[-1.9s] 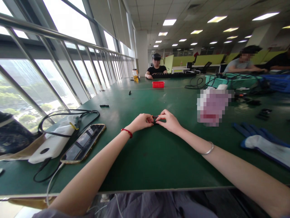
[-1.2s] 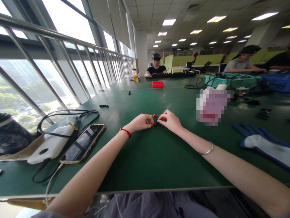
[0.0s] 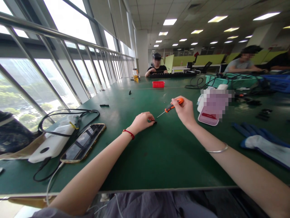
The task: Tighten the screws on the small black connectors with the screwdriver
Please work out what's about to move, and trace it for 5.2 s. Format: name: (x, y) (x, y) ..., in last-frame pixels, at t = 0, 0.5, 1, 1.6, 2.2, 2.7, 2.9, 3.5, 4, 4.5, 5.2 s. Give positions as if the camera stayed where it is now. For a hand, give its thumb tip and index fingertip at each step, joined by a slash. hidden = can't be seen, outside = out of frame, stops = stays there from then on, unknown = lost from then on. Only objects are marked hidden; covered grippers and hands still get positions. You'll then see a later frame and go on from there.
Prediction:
orange and black screwdriver: (169, 109) (168, 110) (168, 111) (168, 112) (167, 109) (168, 113) (167, 113) (163, 113) (160, 115) (162, 113) (169, 109)
right hand: (172, 100)/(173, 105) (170, 103)/(171, 108) (170, 103)/(170, 108) (168, 104)/(170, 110) (167, 109)/(169, 100) (164, 109)/(167, 103) (165, 110)/(165, 108) (164, 118)/(160, 116) (159, 121)/(159, 120) (160, 119)/(160, 118) (167, 115)/(167, 114)

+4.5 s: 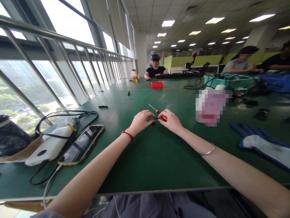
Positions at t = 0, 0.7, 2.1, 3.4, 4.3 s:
orange and black screwdriver: (160, 114) (167, 110) (165, 113) (164, 114) (163, 115)
small black connector: (153, 122) (152, 123) (109, 117) (110, 116) (156, 123)
left hand: (154, 121)/(155, 118) (153, 127)/(153, 126) (109, 116)/(106, 117) (109, 116)/(107, 116) (155, 124)/(155, 124)
right hand: (159, 120)/(159, 119) (165, 115)/(165, 114) (164, 119)/(164, 117) (164, 121)/(163, 116) (164, 120)/(161, 119)

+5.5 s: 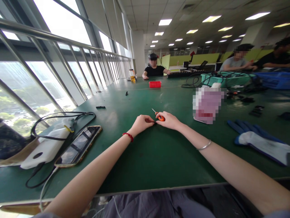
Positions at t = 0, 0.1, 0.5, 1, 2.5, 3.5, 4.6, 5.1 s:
orange and black screwdriver: (159, 116) (160, 113) (164, 110) (162, 113) (161, 113) (163, 116) (160, 114) (160, 112)
right hand: (158, 122)/(157, 119) (160, 120)/(158, 114) (163, 105)/(165, 109) (160, 110)/(163, 112) (160, 115)/(160, 103) (158, 115)/(161, 105) (159, 115)/(158, 102) (159, 114)/(161, 101)

